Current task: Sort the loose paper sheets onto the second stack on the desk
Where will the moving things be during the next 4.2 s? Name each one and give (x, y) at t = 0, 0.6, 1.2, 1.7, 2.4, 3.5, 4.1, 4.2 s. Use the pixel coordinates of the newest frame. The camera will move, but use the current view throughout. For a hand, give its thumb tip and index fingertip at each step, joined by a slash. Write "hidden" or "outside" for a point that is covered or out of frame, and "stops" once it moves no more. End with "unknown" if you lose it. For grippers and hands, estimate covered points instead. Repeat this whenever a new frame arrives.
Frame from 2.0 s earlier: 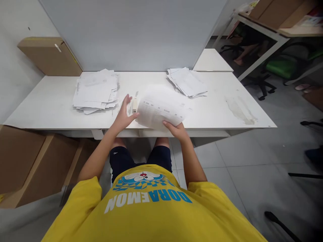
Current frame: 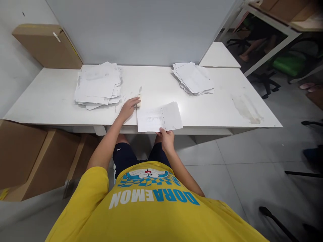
white paper set with faint print: (159, 118) (158, 114) (161, 114) (197, 84) (193, 77) (189, 74) (192, 77) (194, 80)
smaller stack of white papers: (193, 79) (193, 79) (193, 79) (193, 79) (193, 79) (186, 78) (190, 78) (193, 81)
left hand: (135, 105)/(141, 102) (134, 109)/(142, 103) (134, 109)/(142, 101) (133, 108)/(140, 99) (133, 107)/(140, 101) (133, 107)/(140, 101) (133, 107)/(138, 98) (133, 108)/(137, 97)
right hand: (160, 128)/(160, 128) (158, 123)/(161, 128) (163, 123)/(163, 124) (206, 81)/(204, 79) (178, 84)/(187, 76) (191, 77)/(191, 79) (179, 81)/(187, 77) (176, 83)/(182, 77)

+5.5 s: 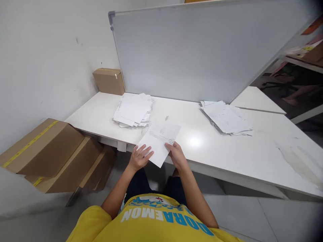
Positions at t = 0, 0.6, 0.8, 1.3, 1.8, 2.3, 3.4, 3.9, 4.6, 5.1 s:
blank-topped white paper set: (159, 142) (186, 154) (185, 154) (177, 152) (170, 145) (174, 146) (179, 150) (177, 147) (182, 152) (187, 153)
left hand: (146, 157)/(153, 153) (141, 119)/(139, 113) (139, 117)/(140, 116) (137, 127)/(142, 122) (150, 160)/(164, 156) (136, 132)/(142, 124) (157, 159)/(165, 159) (158, 154)/(168, 154) (176, 143)/(174, 134) (176, 135)/(178, 129)
right hand: (165, 142)/(164, 139) (189, 163)/(192, 157) (188, 162)/(191, 157) (181, 160)/(182, 154) (182, 151)/(172, 145) (180, 152)/(181, 147) (188, 152)/(177, 153) (189, 152)/(184, 150) (191, 157)/(189, 151) (191, 164)/(192, 158)

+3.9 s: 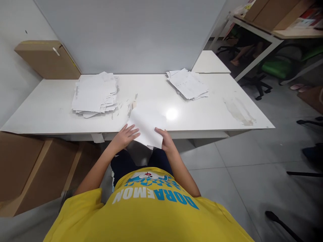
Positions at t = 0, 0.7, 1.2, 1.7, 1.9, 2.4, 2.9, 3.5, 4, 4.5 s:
blank-topped white paper set: (147, 126) (150, 131) (156, 130) (154, 123) (153, 125) (152, 132) (149, 143) (152, 136) (150, 125) (151, 124)
left hand: (132, 138)/(141, 135) (143, 123)/(141, 114) (144, 115)/(145, 108) (133, 114)/(133, 111) (140, 120)/(136, 114) (141, 129)/(142, 125) (135, 135)/(139, 131) (138, 132)/(139, 128) (136, 128)/(133, 119) (137, 120)/(136, 108)
right hand: (157, 127)/(153, 127) (159, 132)/(158, 126) (161, 137)/(162, 132) (158, 129)/(160, 123) (156, 134)/(158, 127) (180, 134)/(172, 127) (167, 135)/(167, 133) (165, 133)/(167, 131) (163, 123)/(163, 121) (163, 122)/(163, 120)

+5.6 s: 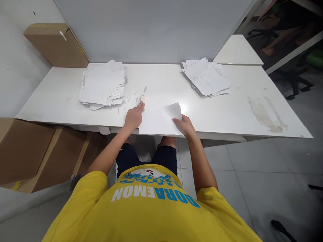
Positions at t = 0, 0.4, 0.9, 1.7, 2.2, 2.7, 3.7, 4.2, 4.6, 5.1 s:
blank-topped white paper set: (160, 120) (201, 104) (204, 94) (207, 82) stops
paper set with printed table: hidden hidden hidden hidden hidden (113, 102) (151, 134) (154, 138) (151, 138) (148, 137)
small cream stapler: (143, 101) (142, 103) (141, 106) stops
left hand: (139, 114)/(144, 104) (139, 114)/(143, 104) (140, 115)/(143, 106) (140, 116)/(143, 107) (116, 103)/(109, 94) (114, 116)/(116, 110) (107, 101)/(101, 88) (104, 107)/(107, 102) (107, 109)/(104, 99) (105, 112)/(110, 100)
right hand: (172, 119)/(171, 117) (211, 109)/(212, 106) unknown

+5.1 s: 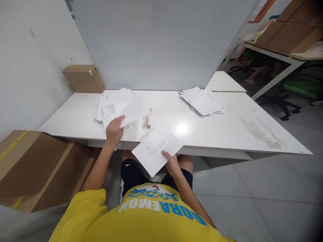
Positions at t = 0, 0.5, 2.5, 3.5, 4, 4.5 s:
paper set with printed table: (157, 150) (162, 149) (139, 162) (152, 154) (176, 118) (172, 130)
left hand: (121, 126)/(125, 116) (142, 156)/(154, 154) (116, 154)/(118, 150) (135, 162)/(130, 149) (158, 125)/(149, 111) (163, 122)/(160, 113)
right hand: (163, 150)/(163, 143) (182, 143)/(166, 143) (149, 152)/(149, 149) (166, 144)/(160, 141) (180, 125)/(182, 122) (179, 129)/(178, 124)

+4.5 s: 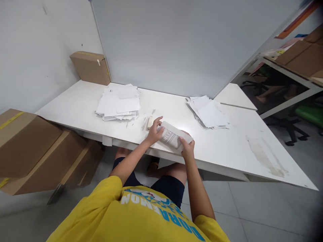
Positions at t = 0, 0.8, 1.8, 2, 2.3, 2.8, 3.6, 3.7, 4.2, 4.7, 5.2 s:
paper set with printed table: (172, 136) (182, 118) (178, 120) (174, 127) (160, 155) (152, 165) (160, 156) (161, 157) (171, 140) (167, 137) (167, 136)
left hand: (164, 127)/(162, 117) (166, 117)/(165, 117) (167, 121)/(168, 116) (163, 127)/(165, 120) (147, 120)/(159, 118) (137, 130)/(154, 133) (153, 154)/(153, 151) (154, 151)/(155, 147) (154, 125)/(156, 121) (154, 127)/(156, 123) (153, 128)/(155, 123)
right hand: (179, 137)/(180, 132) (192, 127)/(192, 121) (190, 124)/(193, 116) (186, 132)/(184, 126) (174, 154)/(171, 146) (164, 162)/(161, 155) (167, 161)/(165, 155) (166, 163)/(166, 157) (167, 148)/(168, 144) (163, 141)/(165, 139) (163, 142)/(166, 138)

